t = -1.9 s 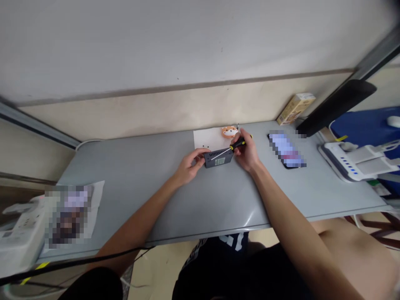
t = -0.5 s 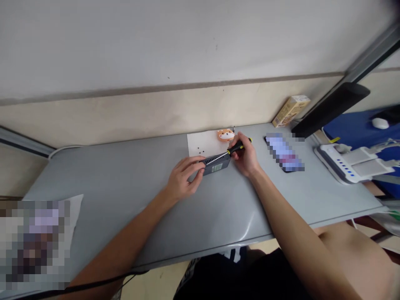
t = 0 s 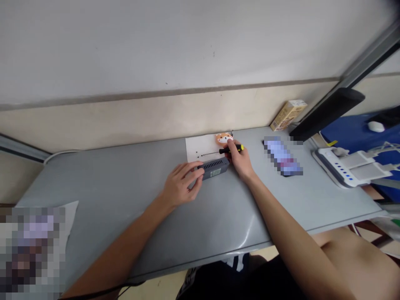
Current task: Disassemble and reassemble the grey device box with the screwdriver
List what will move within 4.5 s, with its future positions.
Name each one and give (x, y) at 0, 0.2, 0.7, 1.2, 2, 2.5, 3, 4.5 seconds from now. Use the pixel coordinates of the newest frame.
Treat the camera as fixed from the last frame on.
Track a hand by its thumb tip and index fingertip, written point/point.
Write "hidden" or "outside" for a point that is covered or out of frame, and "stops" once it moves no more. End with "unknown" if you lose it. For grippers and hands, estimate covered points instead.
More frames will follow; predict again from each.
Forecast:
black and yellow screwdriver: (225, 151) (224, 151) (230, 148) (246, 148) (248, 151) (237, 145) (218, 150) (232, 151)
small black screw: (197, 152) (197, 152) (197, 152) (197, 152) hidden hidden (197, 150) (203, 161)
left hand: (199, 178)/(205, 174) (200, 177)/(205, 174) (201, 177)/(204, 175) (203, 173)/(206, 169) (220, 167)/(223, 165) (215, 170)/(224, 167) (202, 174)/(201, 169) (194, 169)/(199, 175)
right hand: (229, 139)/(225, 149) (228, 139)/(224, 150) (239, 134)/(230, 145) (253, 135)/(254, 143) (255, 138)/(254, 146) (244, 134)/(239, 144) (221, 143)/(218, 150) (241, 139)/(237, 147)

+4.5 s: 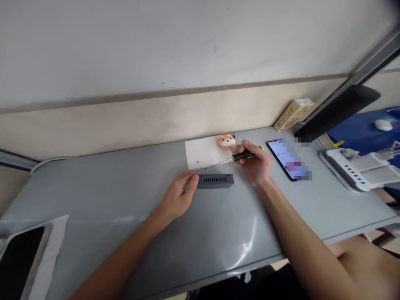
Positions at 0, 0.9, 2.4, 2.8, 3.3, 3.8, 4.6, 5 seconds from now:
black and yellow screwdriver: (238, 157) (229, 156) (244, 150) (247, 156) (248, 156) (247, 157) (247, 156) (259, 150)
small black screw: (198, 163) (198, 163) (216, 157) hidden hidden hidden hidden hidden
left hand: (196, 176)/(201, 182) (200, 187)/(203, 182) (214, 177)/(217, 172) (219, 181)/(220, 173) (221, 181)/(223, 171) (220, 181)/(224, 171) (221, 180)/(226, 171) (223, 182)/(230, 173)
right hand: (247, 143)/(243, 152) (235, 145)/(231, 153) (252, 138)/(250, 145) (252, 142)/(253, 149) (253, 143)/(254, 151) (251, 143)/(254, 152) (252, 142)/(253, 148) (264, 141)/(265, 146)

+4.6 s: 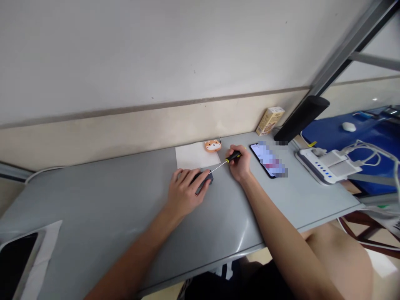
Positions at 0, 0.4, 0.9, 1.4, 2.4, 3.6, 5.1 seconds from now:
black and yellow screwdriver: (230, 158) (240, 152) (243, 158) (234, 176) (233, 177) (242, 176) (230, 195)
grey device box body: (202, 181) (206, 179) (202, 180) (197, 197) (197, 189) (201, 184) (206, 183)
grey device lid with orange lettering: (202, 179) (207, 177) (202, 176) (197, 193) (197, 187) (201, 183) (205, 181)
left hand: (206, 181)/(210, 172) (208, 182)/(214, 174) (194, 186)/(194, 174) (186, 205)/(186, 191) (195, 190)/(202, 183) (198, 191)/(209, 176) (193, 185)/(194, 173)
right hand: (233, 146)/(234, 151) (243, 144)/(244, 149) (248, 152)/(248, 157) (239, 168)/(236, 173) (245, 169)/(237, 174) (251, 167)/(247, 173) (233, 186)/(232, 196)

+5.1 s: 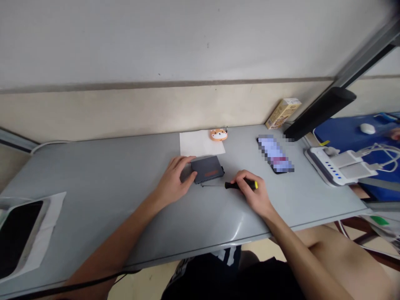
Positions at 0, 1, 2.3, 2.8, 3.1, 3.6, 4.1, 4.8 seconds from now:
black and yellow screwdriver: (231, 185) (228, 184) (242, 176) (245, 140) (229, 141) (227, 150) (226, 153) (220, 163)
grey device box body: (207, 171) (206, 170) (207, 170) (207, 170) (208, 170) (195, 180) (195, 181) (195, 176)
grey device lid with orange lettering: (207, 169) (206, 168) (207, 168) (207, 168) (208, 168) (195, 179) (195, 179) (196, 175)
left hand: (194, 172)/(197, 159) (198, 186)/(202, 181) (191, 144)/(191, 146) (193, 154)/(195, 149) (203, 176)/(207, 165) (193, 160)/(198, 165) (199, 171)/(204, 169) (196, 163)/(199, 166)
right hand: (236, 177)/(233, 186) (232, 177)/(228, 184) (251, 165)/(244, 173) (257, 129)/(253, 138) (239, 126)/(234, 136) (229, 133)/(226, 148) (226, 137)/(224, 152) (217, 145)/(218, 161)

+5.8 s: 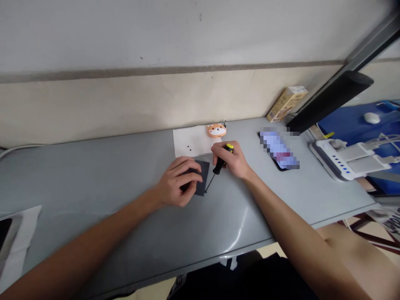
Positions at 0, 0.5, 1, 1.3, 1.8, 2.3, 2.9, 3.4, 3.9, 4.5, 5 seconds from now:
black and yellow screwdriver: (219, 167) (220, 166) (218, 168) (219, 168) (228, 158) (242, 166) (238, 191) (238, 193) (238, 192) (238, 197) (238, 199)
left hand: (193, 182)/(202, 184) (196, 184)/(203, 188) (196, 184)/(203, 187) (201, 189)/(210, 185) (205, 192)/(208, 186) (180, 149)/(184, 148) (192, 165)/(199, 156) (200, 183)/(211, 176) stops
right hand: (212, 148)/(216, 166) (214, 147)/(218, 166) (213, 149)/(216, 167) (213, 149)/(217, 167) (228, 137)/(225, 156) (254, 149)/(244, 161) (246, 180)/(239, 190) (246, 181)/(240, 191) (244, 183)/(240, 191) (242, 198)/(237, 195) (244, 199)/(239, 198)

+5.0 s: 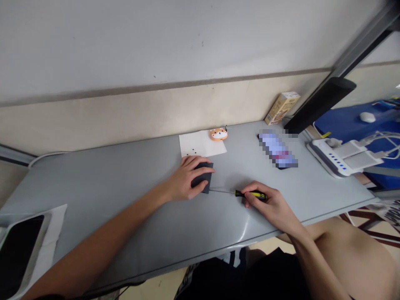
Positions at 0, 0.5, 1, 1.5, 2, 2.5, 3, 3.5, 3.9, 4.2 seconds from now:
black and yellow screwdriver: (241, 194) (240, 194) (244, 191) (246, 189) (248, 185) (259, 172) (272, 178) (244, 178) (249, 168) (267, 154)
grey device box body: (201, 178) (201, 178) (201, 178) (200, 178) (200, 178) (205, 183) (213, 176) stops
grey device lid with orange lettering: (202, 178) (202, 177) (202, 177) (200, 177) (200, 177) (204, 180) (213, 175) (212, 174) (223, 168) (237, 162)
left hand: (205, 181)/(215, 175) (205, 182)/(215, 175) (210, 184)/(212, 187) (205, 176)/(207, 178) (183, 150)/(186, 149) (206, 196)/(210, 170) (210, 190)/(207, 166) (212, 191)/(207, 167) (213, 189)/(207, 167) (210, 185)/(207, 167)
right hand: (246, 194)/(242, 194) (246, 194)/(243, 196) (251, 189)/(247, 192) (254, 188)/(250, 190) (255, 187)/(254, 187) (263, 183)/(266, 172) (276, 158)/(269, 163) (234, 161)/(235, 169) (231, 164)/(242, 163) (252, 142)/(262, 148)

